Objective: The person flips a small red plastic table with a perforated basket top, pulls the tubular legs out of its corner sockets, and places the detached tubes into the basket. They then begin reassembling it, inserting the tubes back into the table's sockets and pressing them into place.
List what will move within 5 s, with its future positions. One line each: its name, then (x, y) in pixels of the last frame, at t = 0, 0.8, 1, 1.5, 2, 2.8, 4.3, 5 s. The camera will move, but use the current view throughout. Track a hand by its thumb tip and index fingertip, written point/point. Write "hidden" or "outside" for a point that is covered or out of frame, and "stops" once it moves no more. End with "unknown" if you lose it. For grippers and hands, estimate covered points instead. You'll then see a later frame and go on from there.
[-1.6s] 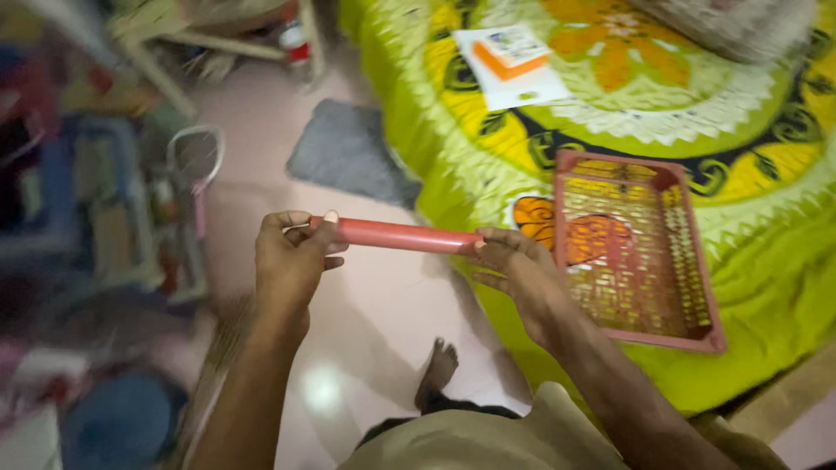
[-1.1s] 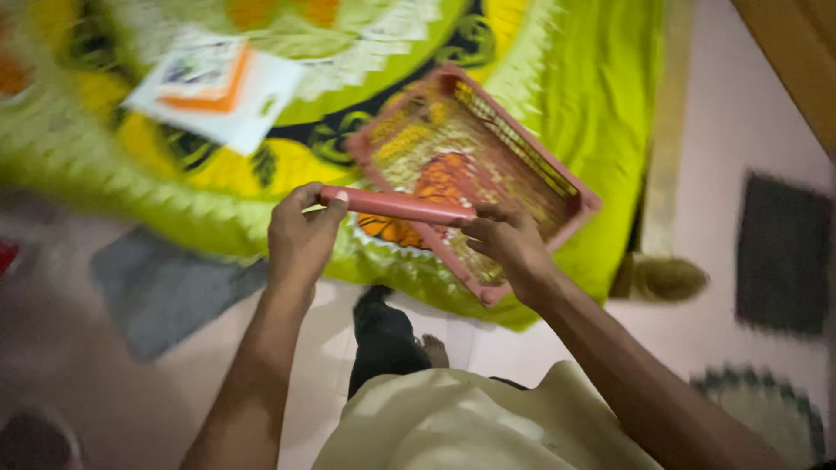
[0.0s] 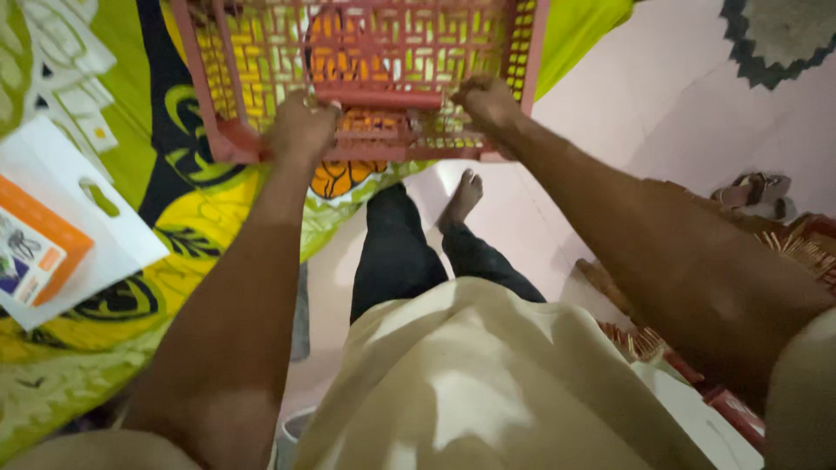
left hand: (338, 103)/(320, 100) (586, 86)/(572, 60) (701, 97)/(686, 71) outside outside outside outside outside
right hand: (454, 95)/(453, 91) (695, 161)/(676, 156) (772, 192)/(757, 183) outside outside outside outside outside

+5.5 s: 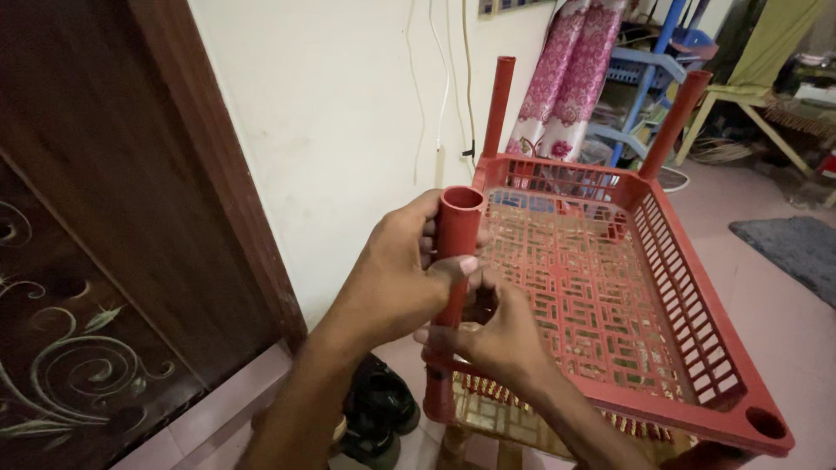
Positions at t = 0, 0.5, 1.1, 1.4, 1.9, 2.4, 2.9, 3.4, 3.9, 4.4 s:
red plastic tube leg: (453, 265) (452, 264) (454, 260) (457, 259) (458, 262) (452, 256) (454, 252) (424, 222) (441, 268) (420, 264)
left hand: (483, 261)/(485, 208) (478, 267)/(459, 217) (493, 268)/(481, 223) (496, 274)/(480, 214) (486, 273)/(466, 211) (488, 282)/(446, 219) (487, 272)/(443, 230) (456, 222)/(409, 200) (382, 260)/(370, 250) (377, 265)/(374, 259)
right hand: (432, 336)/(452, 303) (437, 333)/(446, 298) (444, 340)/(451, 296) (446, 336)/(448, 293) (448, 338)/(453, 289) (452, 327)/(456, 288) (451, 327)/(454, 292) (476, 283)/(470, 258) (514, 260)/(514, 256) (522, 271)/(518, 273)

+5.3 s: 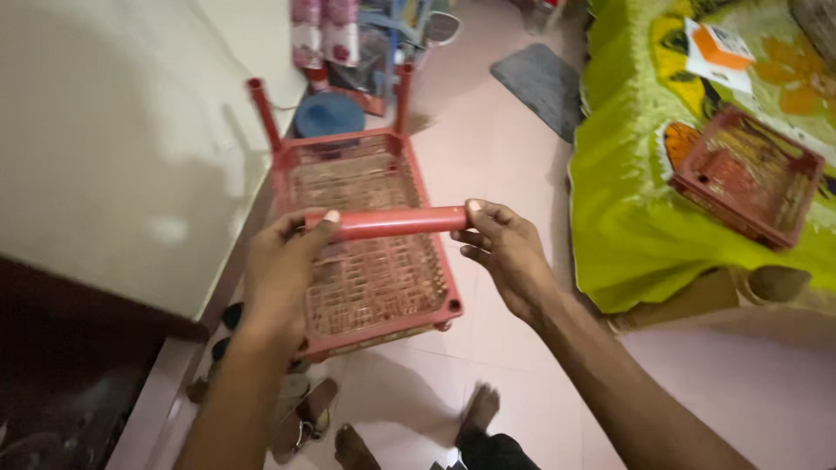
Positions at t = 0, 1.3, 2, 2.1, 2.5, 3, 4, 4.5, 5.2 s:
red plastic tube leg: (388, 222) (661, 96) (730, 141) (734, 156) (699, 189) (671, 196) hidden hidden hidden
left hand: (332, 222)/(331, 217) (652, 67)/(634, 68) (739, 112)/(729, 109) (742, 127)/(731, 126) (713, 168)/(703, 172) (686, 178)/(680, 177) (686, 232)/(677, 233) (636, 318)/(635, 336) (470, 321)/(461, 342)
right hand: (476, 208)/(464, 212) (706, 133)/(693, 138) (738, 189)/(728, 189) (737, 202)/(728, 203) (688, 218)/(680, 218) (660, 219)/(653, 221) (664, 255)/(653, 259) (577, 283)/(567, 290) (442, 244)/(435, 256)

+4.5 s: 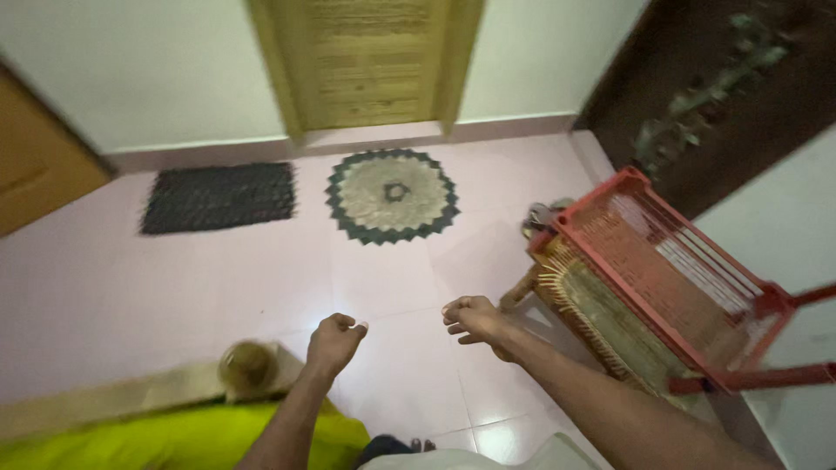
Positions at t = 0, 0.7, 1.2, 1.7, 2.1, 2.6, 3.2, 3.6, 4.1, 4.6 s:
red plastic tube leg: (777, 377) (777, 377) (777, 377) (777, 377) (797, 397) (801, 392) (796, 385) stops
left hand: (364, 326)/(350, 324) (505, 270)/(496, 264) (663, 314)/(655, 307) (761, 387)/(809, 369) (802, 423)/(835, 428) (810, 436)/(835, 443) (812, 437)/outside (814, 437)/outside (782, 438)/(759, 439) (771, 442)/(750, 439)
right hand: (447, 312)/(444, 316) (566, 314)/(558, 312) (721, 363)/(716, 362) (730, 411)/(790, 453) (745, 406)/(770, 417) (739, 413)/(765, 427) (742, 413)/(757, 435) (752, 409)/(786, 436) (800, 414)/(800, 435) (830, 411)/(824, 434)

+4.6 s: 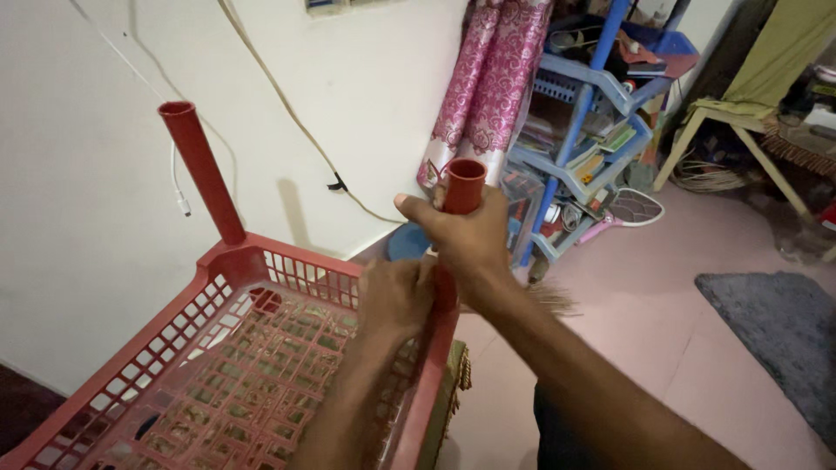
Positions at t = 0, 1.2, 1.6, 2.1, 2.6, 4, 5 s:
red plastic tube leg: (456, 228) (454, 235) (454, 232) (457, 234) (460, 239) (440, 235) (636, 96)
left hand: (432, 259)/(425, 277) (427, 258)/(420, 280) (429, 265)/(421, 277) (427, 261)/(420, 277) (426, 264)/(418, 276) (376, 227)/(377, 229) (481, 160)/(490, 183)
right hand: (401, 206)/(437, 211) (403, 198)/(437, 195) (405, 191)/(440, 187) (407, 197)/(437, 188) (420, 206)/(469, 198) (506, 209)/(491, 215) (675, 197)/(650, 210)

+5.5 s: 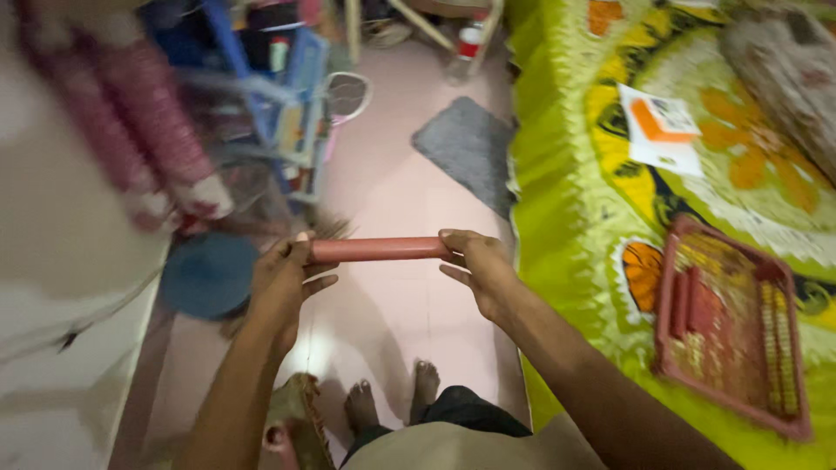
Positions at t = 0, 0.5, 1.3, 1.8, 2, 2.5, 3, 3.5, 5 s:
red plastic tube leg: (380, 248) (579, 214) (800, 317) (748, 320) (724, 322) (733, 314) (733, 314) hidden hidden
left hand: (303, 235)/(318, 242) (501, 194)/(486, 184) (709, 290)/(696, 278) (687, 302)/(670, 294) (662, 302)/(646, 293) (667, 300)/(654, 296) (684, 369)/(668, 355) outside outside
right hand: (450, 235)/(442, 236) (610, 245)/(601, 240) (740, 382)/(725, 383) (655, 372)/(643, 372) (637, 368)/(625, 367) (661, 382)/(648, 382) (664, 439)/(648, 433) outside (98, 443)/(102, 450)

